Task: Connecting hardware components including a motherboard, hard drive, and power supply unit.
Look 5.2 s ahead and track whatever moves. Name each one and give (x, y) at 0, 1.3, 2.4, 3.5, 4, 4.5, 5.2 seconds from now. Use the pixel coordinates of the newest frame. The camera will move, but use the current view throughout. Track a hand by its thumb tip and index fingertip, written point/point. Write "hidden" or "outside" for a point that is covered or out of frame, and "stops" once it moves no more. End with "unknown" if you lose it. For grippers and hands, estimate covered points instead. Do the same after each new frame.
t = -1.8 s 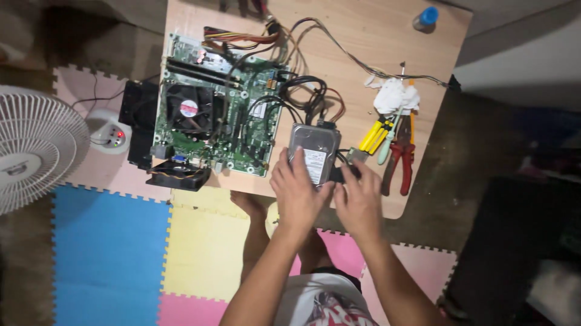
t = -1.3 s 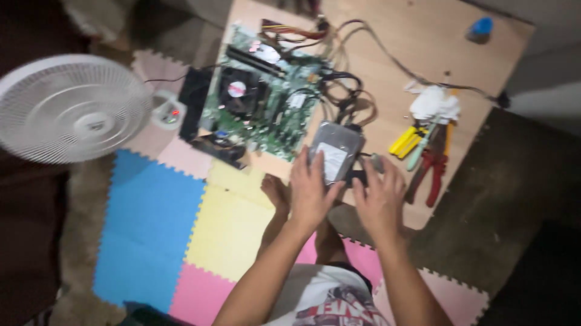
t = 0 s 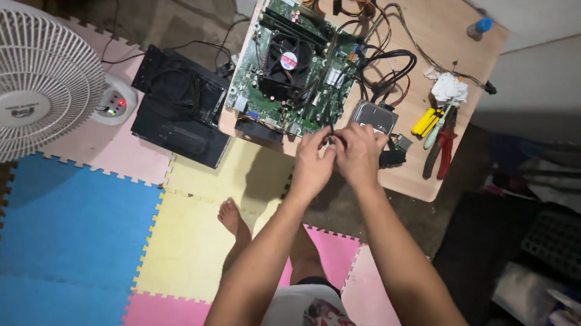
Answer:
silver hard drive: (373, 120) (373, 120) (371, 128) (375, 129) (385, 132) (395, 131) (384, 128)
thin black data cable: (332, 134) (351, 108) (345, 97) (353, 95) (358, 78) (379, 76) (387, 76)
left hand: (331, 148)/(327, 129) (353, 122)/(355, 95) (353, 104)/(352, 98) (365, 113)/(361, 95) (378, 85)/(362, 62) (396, 78)/(386, 75) (401, 78)/(394, 74)
right hand: (333, 139)/(336, 135) (359, 119)/(357, 116) (361, 139)/(396, 106) (383, 130)/(389, 112) (400, 144)/(422, 118) (376, 146)/(410, 111) (355, 136)/(392, 110)

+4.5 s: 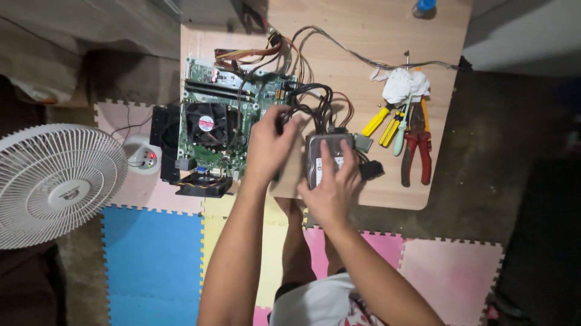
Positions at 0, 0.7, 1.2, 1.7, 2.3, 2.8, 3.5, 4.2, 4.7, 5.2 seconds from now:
silver hard drive: (329, 159) (313, 161) (309, 160) (309, 154) (297, 161) stops
crumpled white tissue: (405, 85) (405, 85) (405, 85) (405, 85) (405, 85) (405, 85) (405, 85) (396, 61) (411, 55) (406, 49)
red-handled pliers: (417, 148) (417, 148) (417, 148) (417, 148) (417, 148) (414, 128) (429, 125) (456, 119) stops
yellow-handled screwdriver: (376, 120) (376, 120) (376, 120) (376, 120) (376, 120) (376, 120) (380, 89) (372, 100) stops
yellow and black screwdriver: (390, 130) (390, 130) (390, 130) (390, 130) (390, 130) (390, 130) (389, 93) (382, 108) stops
mint green screwdriver: (400, 139) (400, 139) (400, 139) (400, 139) (400, 139) (400, 139) (410, 92) (424, 108) stops
orange pencil: (425, 113) (425, 113) (425, 113) (425, 113) (425, 113) (425, 113) (412, 76) stops
long multicolored power lead with black connector: (377, 62) (377, 62) (377, 62) (377, 62) (377, 62) (377, 62) (377, 62) (392, 33) (398, 39) (361, 69)
thin black data cable: (290, 112) (294, 111) (267, 124) (272, 123) stops
black front-panel port cable: (370, 169) (370, 169) (370, 169) (402, 175) (389, 167) (378, 161) (360, 170) stops
left hand: (291, 119)/(287, 115) (295, 117)/(293, 112) (257, 148)/(242, 111) (328, 193)/(321, 162) (365, 183)/(366, 159) (373, 149)/(373, 127) (394, 97)/(388, 91) (380, 52)/(391, 19) (399, 41)/(414, 27) (400, 79)/(398, 62)
right hand: (303, 183)/(322, 144) (282, 175)/(305, 145) (296, 176)/(311, 150) (345, 163)/(351, 143) (376, 146)/(372, 132) (410, 132)/(425, 109) (398, 103)/(423, 79) (431, 85)/(411, 64) (456, 42)/(462, 36) (449, 68)/(455, 59)

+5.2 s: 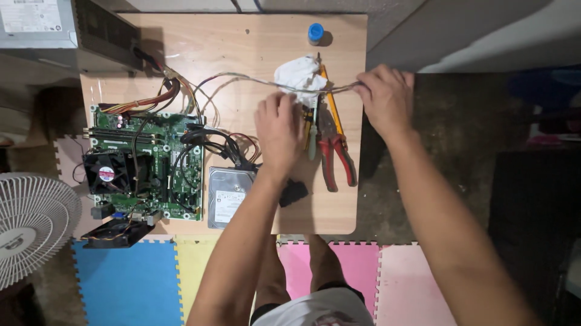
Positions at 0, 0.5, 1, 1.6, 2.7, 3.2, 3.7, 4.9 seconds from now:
black AC power cord: hidden hidden hidden hidden (140, 169) (133, 175) (15, 225) (92, 107)
crumpled white tissue: (300, 78) (312, 43) (289, 49) (289, 49) hidden hidden hidden hidden
mint green screwdriver: (312, 141) (312, 141) (312, 141) (263, 146) hidden hidden hidden hidden
long multicolored power lead with black connector: (290, 88) (304, 92) (300, 84) (300, 84) hidden hidden hidden hidden
white charger plug with black cable: hidden hidden hidden hidden (95, 149) (95, 149) (95, 149) (169, 117)
left hand: (300, 106)/(293, 91) (293, 39)/(289, 32) (284, 82)/(274, 74) (245, 150)/(245, 151) (106, 244)/(116, 238) (93, 245)/(102, 238) (26, 223)/(35, 212) (110, 127)/(109, 126)
right hand: (355, 87)/(359, 79) (361, 95)/(354, 87) (351, 115)/(350, 97) (274, 154)/(274, 141) (154, 169)/(163, 159) (138, 168)/(142, 168) (48, 222)/(58, 215) (167, 130)/(174, 122)

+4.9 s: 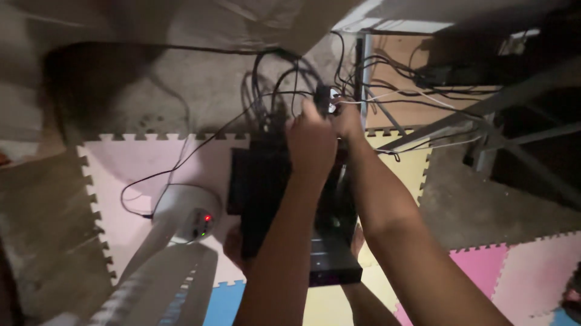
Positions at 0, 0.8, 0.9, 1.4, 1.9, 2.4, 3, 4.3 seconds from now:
black AC power cord: (283, 86) (304, 88) (302, 85) (300, 85) (303, 87) (301, 84) (297, 86) (291, 84)
white charger plug with black cable: (334, 95) (343, 84) (343, 82) (345, 88) (345, 88) (345, 88) (344, 88) (388, 110)
white charger plug with white cable: (333, 107) (338, 99) (338, 98) (340, 97) (377, 105) hidden hidden hidden
left hand: (322, 120)/(315, 117) (333, 99)/(328, 97) (333, 100)/(327, 97) (337, 102)/(328, 97) (331, 103)/(329, 95) (322, 98)/(320, 92) (326, 107)/(326, 105) (317, 98)/(315, 90)
right hand: (327, 114)/(331, 103) (342, 108)/(341, 94) (343, 107)/(344, 91) (341, 102)/(342, 92) (368, 111)/(377, 112) (362, 100)/(355, 105) (340, 92)/(348, 84) (385, 106)/(397, 108)

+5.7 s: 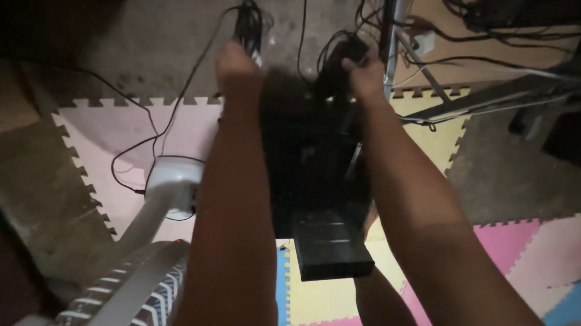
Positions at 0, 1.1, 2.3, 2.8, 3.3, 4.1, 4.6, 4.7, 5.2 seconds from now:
black AC power cord: (248, 32) (268, 21) (201, 260) (203, 251) (204, 261) outside (332, 215) (300, 166) hidden
black power strip: (340, 62) (313, 70) (266, 228) (266, 228) (266, 228) hidden hidden hidden hidden
left hand: (250, 47)/(237, 39) (264, 43)/(258, 42) (202, 254)/(209, 253) (204, 244)/(205, 242) (210, 258)/(208, 251) outside unknown
right hand: (346, 57)/(356, 45) (321, 52)/(321, 56) (208, 221)/(193, 203) (192, 215)/(184, 197) (205, 236)/(197, 226) unknown

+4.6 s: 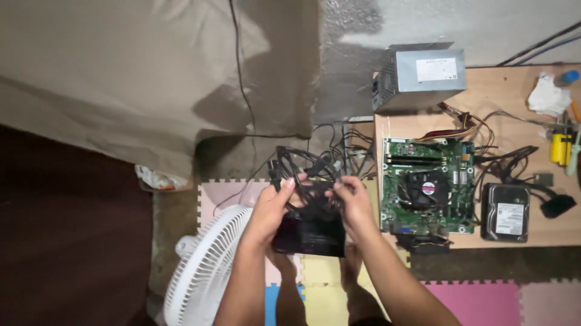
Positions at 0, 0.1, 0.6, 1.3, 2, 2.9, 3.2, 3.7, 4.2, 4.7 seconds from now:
black AC power cord: (304, 177) (301, 172) (271, 138) (297, 133) (295, 116) (297, 115) (297, 111) (297, 109) (300, 111) (309, 98)
left hand: (282, 179)/(298, 176) (270, 175)/(282, 180) (280, 160)/(259, 149) (303, 138)/(297, 142) (349, 110)/(349, 94) (360, 92)/(361, 78) (356, 95)/(357, 80) (354, 91)/(365, 81) (362, 98)/(367, 92) (364, 97)/(369, 89)
right hand: (336, 186)/(339, 180) (339, 174)/(341, 171) (322, 132)/(316, 131) (327, 120)/(333, 87) (362, 104)/(359, 108) (412, 101)/(416, 40) (414, 102)/(418, 44) (411, 106)/(417, 48) (405, 103)/(413, 47) (407, 102)/(414, 48)

